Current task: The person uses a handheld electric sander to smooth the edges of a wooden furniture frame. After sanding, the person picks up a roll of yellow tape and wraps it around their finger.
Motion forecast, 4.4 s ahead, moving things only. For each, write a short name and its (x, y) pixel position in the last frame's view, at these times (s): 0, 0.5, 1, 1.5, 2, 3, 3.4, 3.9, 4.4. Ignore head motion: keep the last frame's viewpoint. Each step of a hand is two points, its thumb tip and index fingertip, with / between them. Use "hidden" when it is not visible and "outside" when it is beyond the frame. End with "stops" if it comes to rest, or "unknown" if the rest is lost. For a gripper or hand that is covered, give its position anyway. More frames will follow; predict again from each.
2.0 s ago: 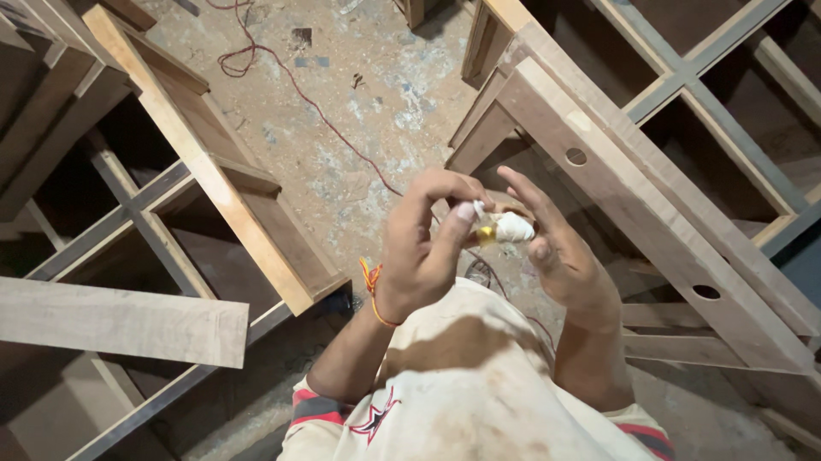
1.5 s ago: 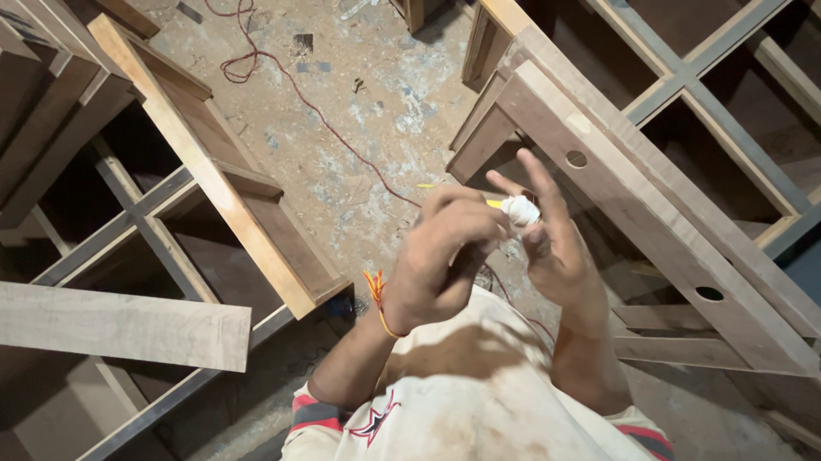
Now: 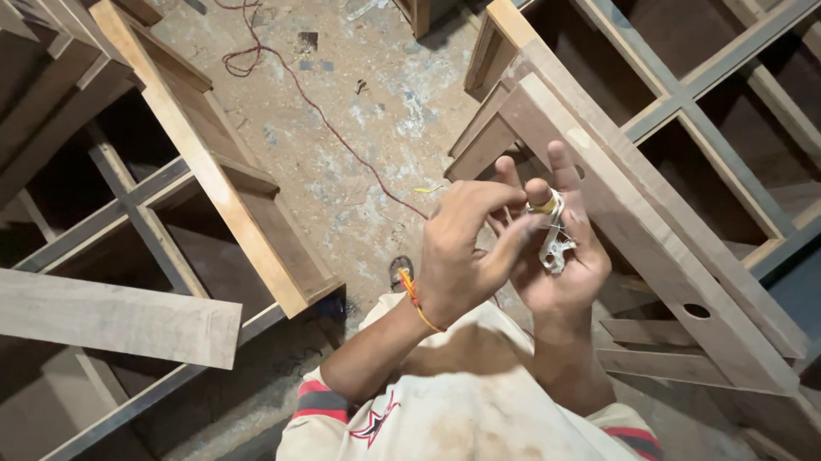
yellow tape strip: (544, 205) (535, 200) (531, 195) (520, 201) (505, 205) (475, 240) (490, 252) (489, 228) (480, 217)
white cloth bandage strip: (553, 233) (542, 230) (538, 227) (541, 214) (530, 212) (502, 250) (515, 251) (518, 228) (511, 217)
left hand: (528, 216)/(516, 198) (513, 226)/(505, 222) (508, 215)/(499, 198) (511, 222)/(505, 212) (482, 222)/(488, 192) (463, 212)/(459, 209) (472, 234)/(469, 234) (471, 227)/(484, 229) (446, 223)/(444, 236)
right hand: (574, 215)/(558, 150) (561, 214)/(555, 150) (552, 215)/(562, 149) (532, 221)/(570, 167) (522, 222)/(551, 168) (503, 267)/(503, 213) (518, 268)/(531, 198) (516, 239)/(543, 177) (505, 226)/(536, 170)

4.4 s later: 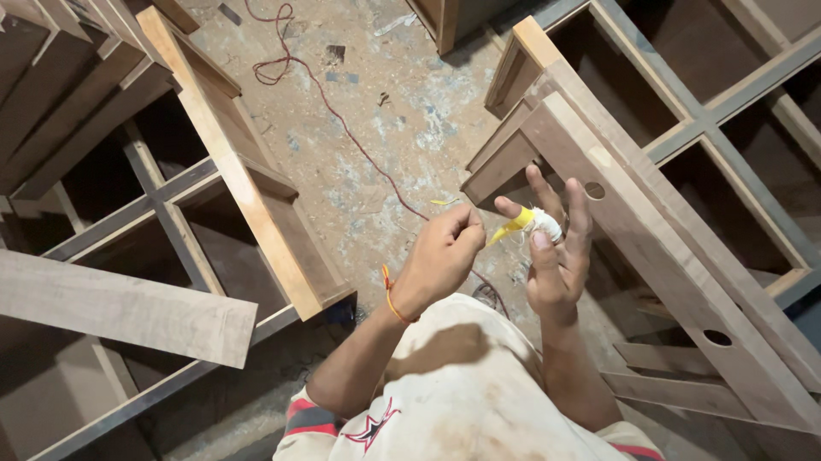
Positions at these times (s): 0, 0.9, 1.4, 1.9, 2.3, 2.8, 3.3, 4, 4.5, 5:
yellow tape strip: (514, 224) (431, 213) (439, 215) (441, 216) (443, 223) (446, 233) (431, 221) (411, 203) (401, 228) (412, 238)
white cloth bandage strip: (545, 225) (481, 218) (479, 224) (477, 238) (479, 255) (491, 252) (490, 248) (478, 262) (491, 249) (491, 241)
left hand: (477, 229)/(474, 242) (418, 220)/(414, 219) (424, 234)/(416, 228) (420, 198)/(415, 202) (425, 186)/(416, 193) (431, 265)/(459, 226) (464, 240)/(464, 228) (440, 217)/(430, 225) (431, 238)/(420, 242) (426, 241)/(423, 254)
right hand: (539, 234)/(573, 180) (462, 227)/(501, 171) (461, 229)/(500, 185) (470, 250)/(484, 196) (473, 264)/(483, 223) (481, 255)/(494, 215) (479, 251)/(494, 227) (467, 276)/(488, 256) (485, 256)/(514, 229) (479, 243)/(505, 208)

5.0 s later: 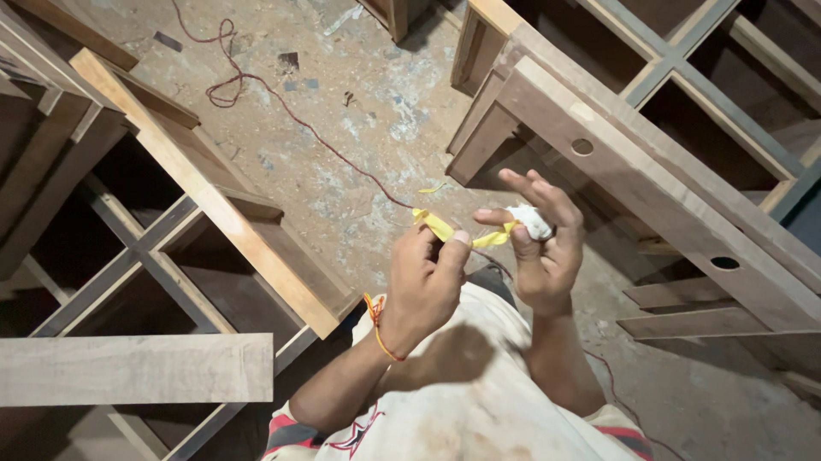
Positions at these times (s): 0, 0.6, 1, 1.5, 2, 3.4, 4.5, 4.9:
yellow tape strip: (462, 237) (437, 257) (373, 173) (435, 255) (434, 267) stops
white cloth bandage strip: (531, 222) (553, 229) (541, 228) (576, 220) (702, 262) (750, 269) (662, 329) (667, 311)
left hand: (464, 236)/(461, 249) (442, 247)/(447, 267) (388, 204)/(394, 185) (450, 268)/(441, 258) (688, 291)/(679, 274) (690, 328)/(686, 327) (612, 219)/(603, 219) (643, 257)/(636, 250)
right hand: (518, 226)/(540, 184) (541, 227)/(558, 193) (567, 236)/(546, 182) (656, 224)/(585, 171) (785, 305)/(709, 216) (810, 281)/(777, 206) (703, 380)/(652, 277) (680, 356)/(644, 255)

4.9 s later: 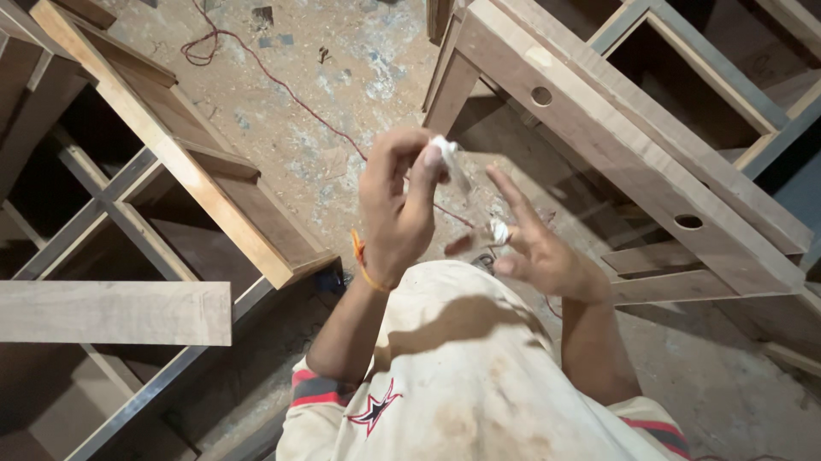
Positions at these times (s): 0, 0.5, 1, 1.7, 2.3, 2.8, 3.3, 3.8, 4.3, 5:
white cloth bandage strip: (481, 218) (518, 184) (490, 209) (488, 210) (485, 221) (481, 258) (477, 290) (484, 223) (457, 195) (439, 207)
left hand: (433, 152)/(435, 147) (450, 238)/(445, 236) (430, 187)/(431, 169) (459, 279)/(481, 263) (461, 240)/(457, 208) (472, 228)/(484, 213) (519, 251)/(511, 252) (455, 199)/(470, 205) (434, 243)/(425, 221) (378, 209)/(376, 205)
right hand: (496, 265)/(491, 171) (568, 172)/(544, 117) (531, 219)/(508, 148) (519, 192)/(496, 137) (526, 301)/(499, 183) (515, 349)/(479, 219) (559, 402)/(471, 283) (536, 330)/(497, 181) (489, 282)/(487, 146) (557, 206)/(462, 138)

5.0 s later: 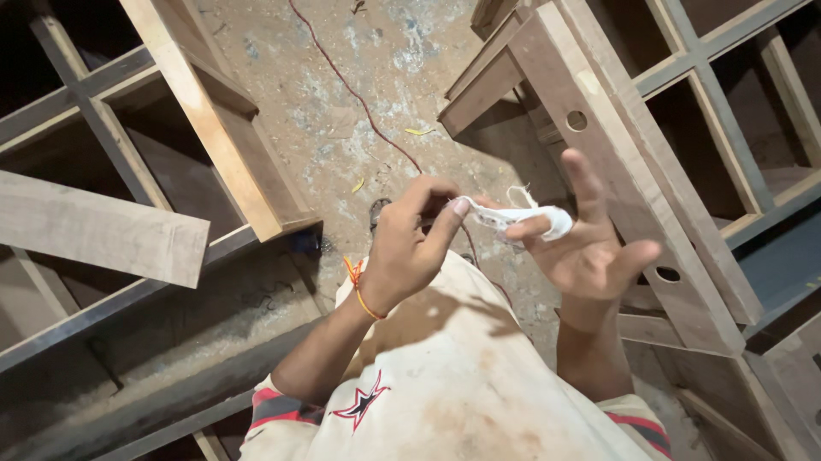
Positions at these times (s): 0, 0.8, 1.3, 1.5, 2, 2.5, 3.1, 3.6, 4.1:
white cloth bandage strip: (529, 220) (497, 236) (499, 234) (492, 229) (443, 195) (379, 139) (420, 129) (431, 147) (416, 159)
left hand: (461, 206)/(456, 200) (464, 200)/(460, 184) (459, 199)/(456, 182) (454, 190)/(449, 174) (407, 162)/(400, 143) (332, 108)/(328, 88) (410, 162)/(414, 132) (399, 207)/(407, 177) (395, 211)/(381, 203)
right hand: (660, 254)/(569, 156) (562, 351)/(513, 213) (552, 345)/(505, 201) (546, 336)/(495, 200) (493, 311)/(450, 165) (410, 259)/(401, 112) (385, 271)/(416, 60) (420, 232)/(464, 89) (392, 256)/(449, 88)

